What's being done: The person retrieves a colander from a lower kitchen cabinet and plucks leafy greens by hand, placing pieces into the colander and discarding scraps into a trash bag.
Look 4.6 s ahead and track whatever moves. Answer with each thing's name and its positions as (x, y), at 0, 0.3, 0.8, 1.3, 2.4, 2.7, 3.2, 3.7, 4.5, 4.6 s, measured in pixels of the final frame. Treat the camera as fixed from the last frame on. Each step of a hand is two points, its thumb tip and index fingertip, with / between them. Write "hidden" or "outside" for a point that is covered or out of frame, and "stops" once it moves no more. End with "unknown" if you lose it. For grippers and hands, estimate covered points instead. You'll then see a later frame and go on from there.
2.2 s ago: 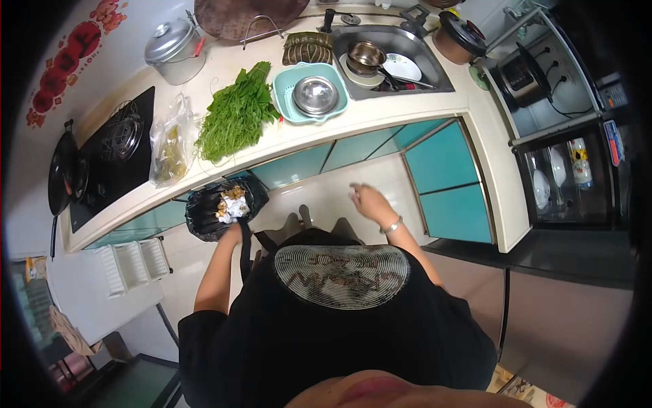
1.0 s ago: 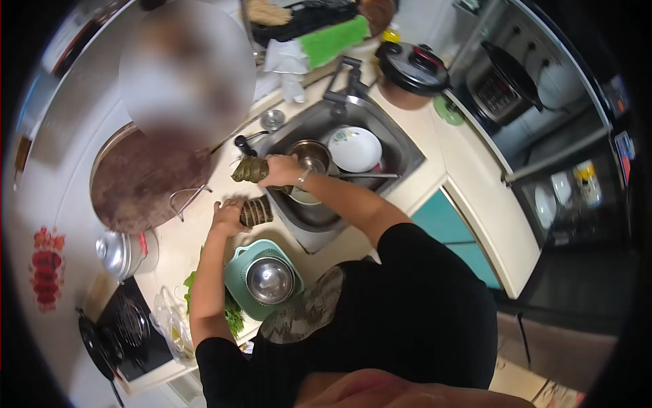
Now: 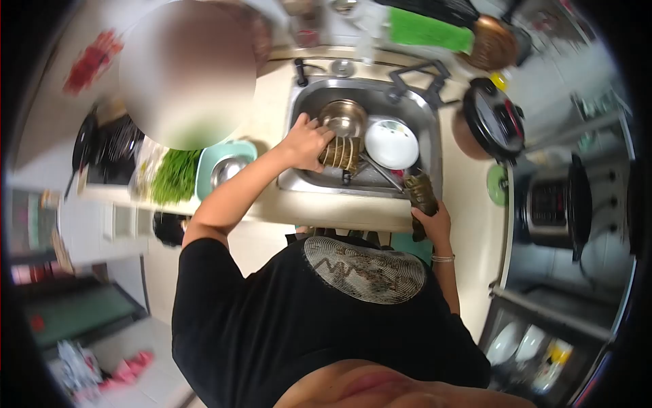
leaf-wrapped rice dumpling with white string: (334, 152) (267, 129) (171, 109) (173, 123) stops
dark green leaf-wrapped rice dumpling: (421, 201) (381, 174) (237, 100) (198, 111) (206, 111) stops
teal plastic colander with basin: (226, 170) (226, 170) (226, 170) (226, 170) (366, 142) (401, 140) stops
small steel bowl: (231, 173) (231, 173) (231, 173) (231, 173) (360, 142) (406, 135) (395, 132) stops
thin red and white stick: hidden hidden hidden hidden (210, 164) (210, 164) (227, 160) (271, 127) hidden hidden
left hand: (316, 167)/(329, 134) (250, 149)/(254, 114) (169, 122)/(161, 112) (159, 136)/(156, 129) (249, 132)/(234, 112) (205, 144)/(191, 120) (231, 165)/(230, 159) (246, 150)/(246, 144) (202, 184)/(204, 186) (196, 199)/(197, 199)
right hand: (414, 212)/(429, 201) (374, 183)/(389, 168) (225, 108)/(236, 90) (194, 112)/(198, 101) (380, 156)/(384, 150) (411, 152)/(414, 150) (397, 142)/(420, 150) (315, 111)/(312, 109) unknown

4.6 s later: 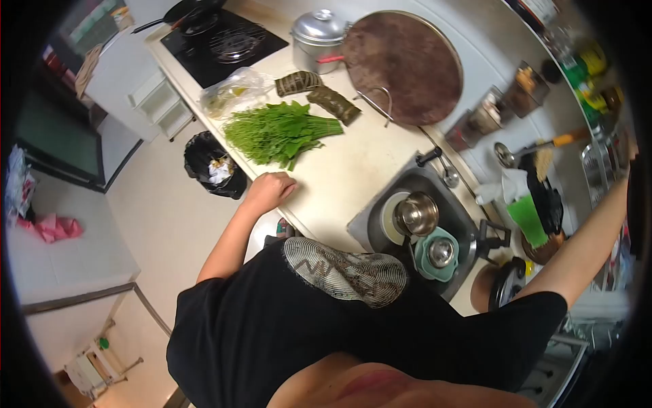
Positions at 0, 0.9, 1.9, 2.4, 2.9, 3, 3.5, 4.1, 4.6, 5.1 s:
pile of leafy greens: (275, 134) (274, 132) (286, 126) stops
teal cabinet door: hidden hidden hidden hidden (353, 290) (369, 305) (373, 327) (376, 354) (373, 335) (373, 335)
teal cabinet door: hidden hidden hidden hidden (327, 255) (327, 255) (327, 255) (330, 260) (282, 257) (269, 242)
left hand: (293, 187)/(291, 187) (310, 140)/(317, 115) (301, 165)/(307, 158) (211, 165)/(201, 153) (223, 168)/(227, 164) (231, 182)/(235, 181) (284, 282)/(288, 280) (354, 297)/(367, 290) (260, 320)/(269, 306) (258, 263)/(256, 253)

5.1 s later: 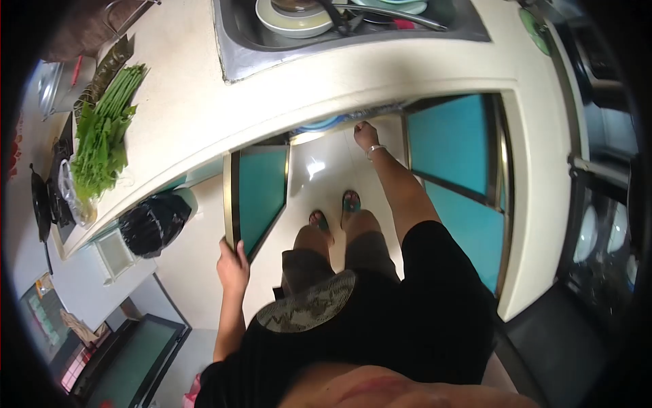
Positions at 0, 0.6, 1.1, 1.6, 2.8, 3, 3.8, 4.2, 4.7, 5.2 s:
teal cabinet door: (259, 196) (257, 209) (266, 194) (301, 151) hidden hidden hidden hidden hidden hidden
light teal square colander: hidden hidden hidden (462, 210) (153, 58) (143, 65) stops
leafy green sprigs with tendrils: hidden hidden hidden hidden (83, 111) (57, 113) (32, 147) hidden hidden hidden
left hand: (240, 243)/(228, 238) (236, 241)/(224, 235) (247, 243)/(236, 238) (354, 164)/(339, 175) (96, 94)/(93, 87) (63, 95)/(61, 95) unknown
right hand: (355, 127)/(357, 128) (360, 114)/(362, 112) (370, 103)/(371, 98) (492, 234)/(492, 227) (217, 43)/(215, 41) (200, 41)/(207, 51) (252, 16)/(259, 36) (187, 49)/(194, 52) (67, 151)/(54, 139) (74, 158)/(68, 146)

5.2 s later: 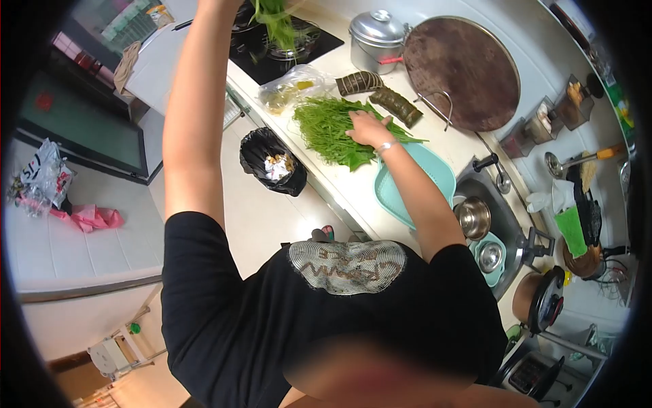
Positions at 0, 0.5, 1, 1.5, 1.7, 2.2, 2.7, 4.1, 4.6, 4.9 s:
leafy green sprigs with tendrils: (275, 20) (221, 255) (207, 379) (162, 394) (142, 389) (138, 407) outside outside outside outside
left hand: outside (199, 201)/(215, 204) (178, 370)/(184, 366) (151, 379)/(149, 379) (135, 375)/(131, 373) (136, 399)/(129, 397) outside outside outside outside
right hand: (351, 130)/(354, 111) (221, 188)/(215, 182) (179, 359)/(180, 358) (141, 370)/(141, 370) (122, 365)/(126, 367) (121, 390)/(124, 392) (123, 403)/(125, 403) outside outside outside

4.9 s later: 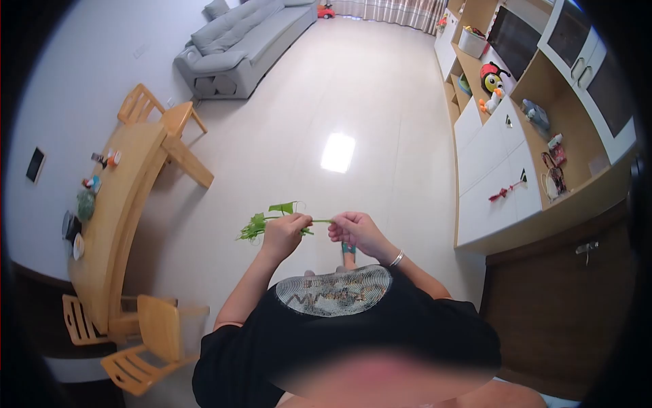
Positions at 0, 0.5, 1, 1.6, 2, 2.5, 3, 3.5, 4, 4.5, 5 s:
leafy green sprigs with tendrils: (275, 221) (281, 101) (286, 53) (308, 33) (305, 36) (305, 44) (300, 60) (290, 127) (309, 308) outside outside
left hand: (304, 224)/(308, 219) (302, 105)/(307, 101) (298, 56)/(302, 53) (306, 32)/(306, 31) (296, 32)/(295, 33) (295, 43)/(293, 45) (293, 59)/(290, 61) (279, 130)/(277, 134) (300, 324)/(302, 328) outside unknown
right hand: (338, 217)/(332, 224) (326, 101)/(322, 107) (315, 51)/(313, 56) (309, 25)/(308, 26) (306, 32)/(306, 34) (297, 37)/(282, 39) (292, 60)/(291, 63) (283, 126)/(282, 131) (297, 312)/(300, 318) outside outside

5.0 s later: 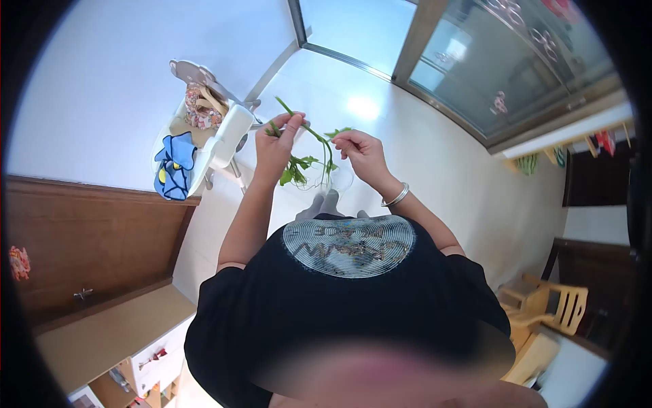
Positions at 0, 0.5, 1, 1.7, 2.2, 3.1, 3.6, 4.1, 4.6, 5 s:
leafy green sprigs with tendrils: (308, 150) outside outside outside outside outside outside outside outside outside
left hand: (297, 117)/(302, 116) outside outside outside outside outside outside outside outside outside
right hand: (336, 143)/(332, 143) (357, 1)/(354, 3) outside outside outside outside outside outside outside outside

